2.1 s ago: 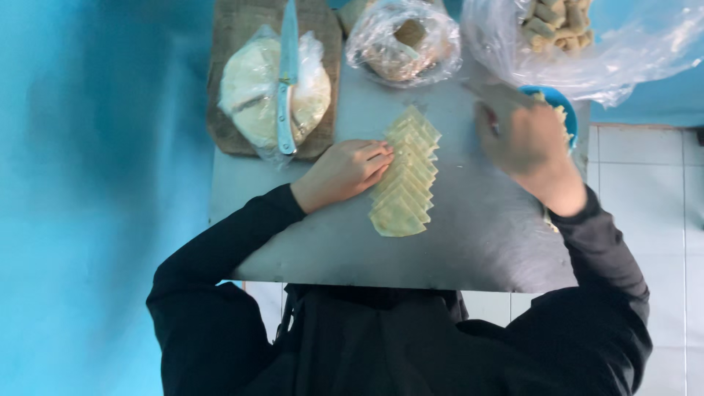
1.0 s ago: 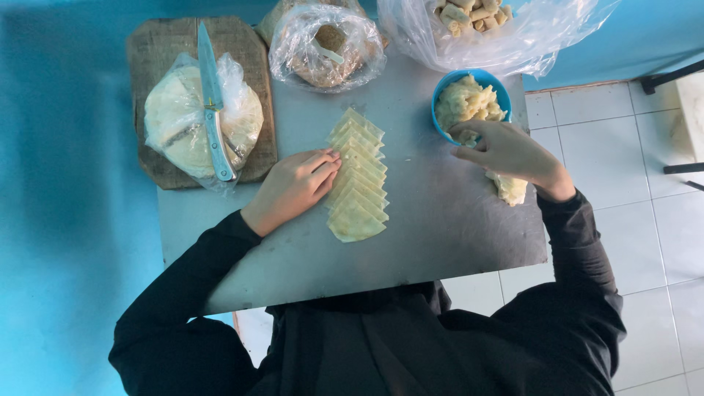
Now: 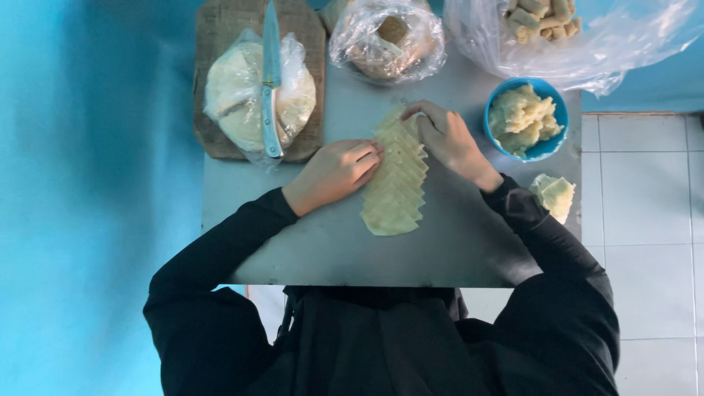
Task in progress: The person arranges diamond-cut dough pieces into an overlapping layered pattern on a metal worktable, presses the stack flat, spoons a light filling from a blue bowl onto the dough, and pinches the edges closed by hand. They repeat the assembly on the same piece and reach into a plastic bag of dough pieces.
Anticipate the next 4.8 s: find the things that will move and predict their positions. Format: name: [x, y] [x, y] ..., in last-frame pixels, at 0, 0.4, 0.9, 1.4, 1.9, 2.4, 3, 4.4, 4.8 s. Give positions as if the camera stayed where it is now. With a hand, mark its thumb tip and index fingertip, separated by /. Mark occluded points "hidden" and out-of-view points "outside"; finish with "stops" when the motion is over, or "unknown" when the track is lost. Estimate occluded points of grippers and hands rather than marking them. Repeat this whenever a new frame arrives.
left hand: [374, 170]/[379, 158] [352, 163]/[351, 154] [350, 169]/[351, 158] [346, 169]/[349, 158] [371, 163]/[375, 154] [378, 171]/[383, 162] [372, 178]/[374, 168] [362, 209]/[355, 154] [361, 204]/[354, 149]
right hand: [422, 120]/[406, 117] [403, 136]/[384, 106] [413, 131]/[384, 97] [409, 124]/[379, 93] [505, 154]/[496, 130] [497, 161]/[500, 151] [484, 167]/[499, 161] [401, 199]/[363, 195] [402, 182]/[364, 169]

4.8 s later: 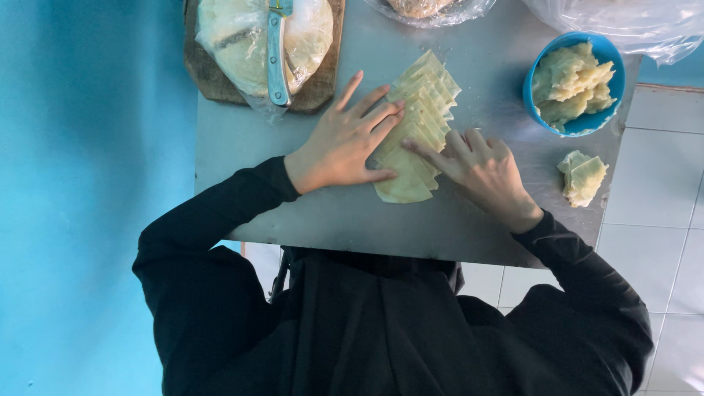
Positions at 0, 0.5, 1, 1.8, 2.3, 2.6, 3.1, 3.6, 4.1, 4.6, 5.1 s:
left hand: [396, 177]/[395, 110] [396, 172]/[393, 107] [392, 172]/[389, 107] [404, 192]/[406, 127] [416, 187]/[420, 122] [420, 193]/[424, 126] [412, 193]/[415, 127] [400, 193]/[402, 126] [392, 196]/[394, 125] [390, 191]/[394, 118] [388, 190]/[390, 121]
right hand: [445, 155]/[405, 137] [459, 124]/[413, 96] [457, 106]/[417, 68] [466, 126]/[461, 65] [578, 155]/[598, 121] [561, 145]/[575, 119] [558, 137]/[568, 131] [520, 158]/[563, 138] [435, 200]/[391, 184] [445, 189]/[400, 176] [451, 187]/[416, 164]

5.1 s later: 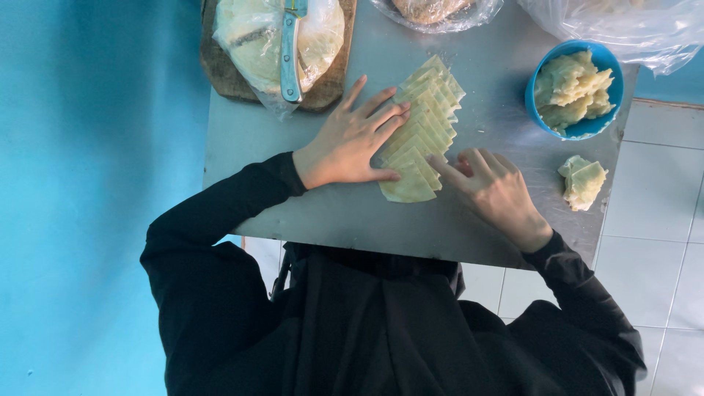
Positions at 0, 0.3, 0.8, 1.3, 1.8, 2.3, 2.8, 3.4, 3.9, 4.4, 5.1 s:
left hand: [398, 179]/[402, 113] [399, 176]/[403, 108] [398, 173]/[401, 106] [399, 175]/[404, 108] [396, 173]/[401, 105] [393, 175]/[395, 109] [389, 182]/[393, 115] [409, 177]/[415, 109] [430, 176]/[438, 111] [430, 181]/[438, 116] [425, 183]/[435, 113]
right hand: [458, 176]/[427, 152] [444, 166]/[412, 137] [458, 142]/[414, 117] [462, 122]/[419, 96] [456, 110]/[429, 64] [465, 80]/[440, 34] [462, 92]/[434, 48] [584, 145]/[648, 106] [600, 159]/[642, 122] [615, 175]/[635, 141] [597, 124]/[586, 119]

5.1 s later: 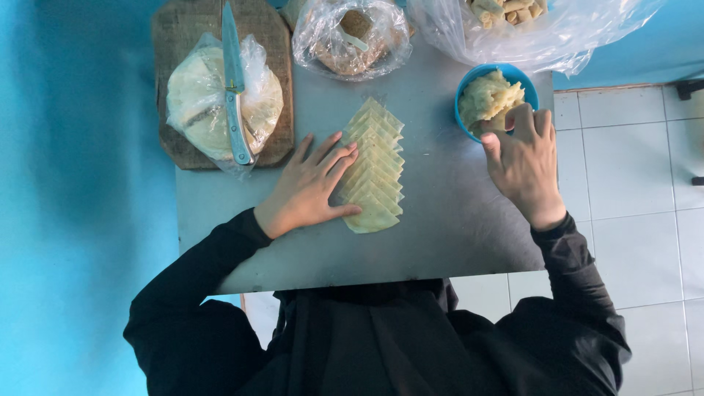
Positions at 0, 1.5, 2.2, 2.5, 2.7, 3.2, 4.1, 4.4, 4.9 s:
left hand: [359, 212]/[353, 152] [350, 210]/[343, 152] [346, 207]/[338, 149] [344, 206]/[337, 144] [344, 204]/[335, 143] [343, 202]/[334, 141] [340, 204]/[332, 145] [339, 207]/[330, 149] [344, 212]/[338, 152]
right hand: [481, 136]/[480, 132] [376, 214]/[354, 198] [381, 212]/[366, 189] [368, 225]/[349, 196] [370, 210]/[349, 183] [367, 181]/[347, 153] [362, 143]/[345, 111] [360, 131]/[344, 97] [384, 148]/[420, 98]

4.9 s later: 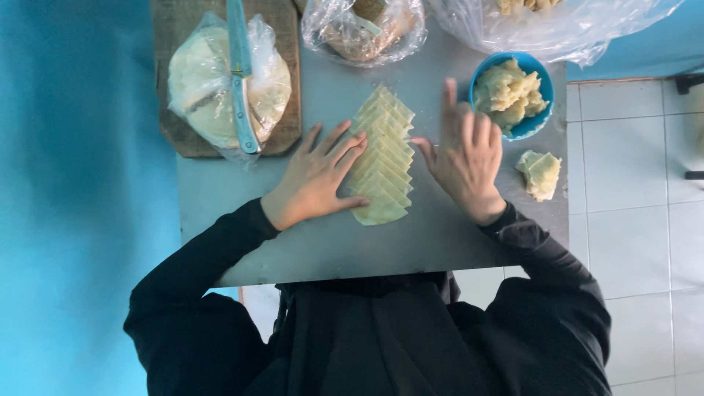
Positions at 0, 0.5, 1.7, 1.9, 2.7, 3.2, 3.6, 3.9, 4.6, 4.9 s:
right hand: [411, 138]/[454, 86] [440, 149]/[499, 113] [542, 130]/[527, 126] [524, 123]/[517, 134] [441, 148]/[421, 124] [385, 113]/[369, 92] [389, 98]/[373, 80] [409, 89]/[382, 81] [413, 140]/[435, 93] [444, 148]/[508, 103]

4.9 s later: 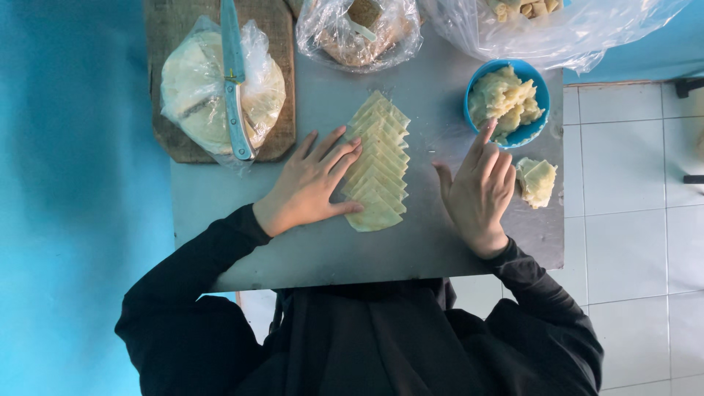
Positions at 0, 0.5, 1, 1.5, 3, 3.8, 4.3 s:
small pale plastic spoon: [363, 31] [363, 31] [363, 31] [363, 31] [382, 13] [377, 18] [409, 74]
left hand: [362, 210]/[357, 148] [367, 211]/[362, 147] [360, 220]/[359, 159] [336, 217]/[347, 191] [329, 203]/[342, 200] [332, 230]/[341, 220] [344, 246]/[341, 236]
right hand: [434, 163]/[496, 122] [427, 189]/[465, 156] [403, 142]/[410, 134] [352, 26]/[364, 7] [393, 1]/[384, 4] [385, 12]/[373, 13] [448, 95]/[432, 93]

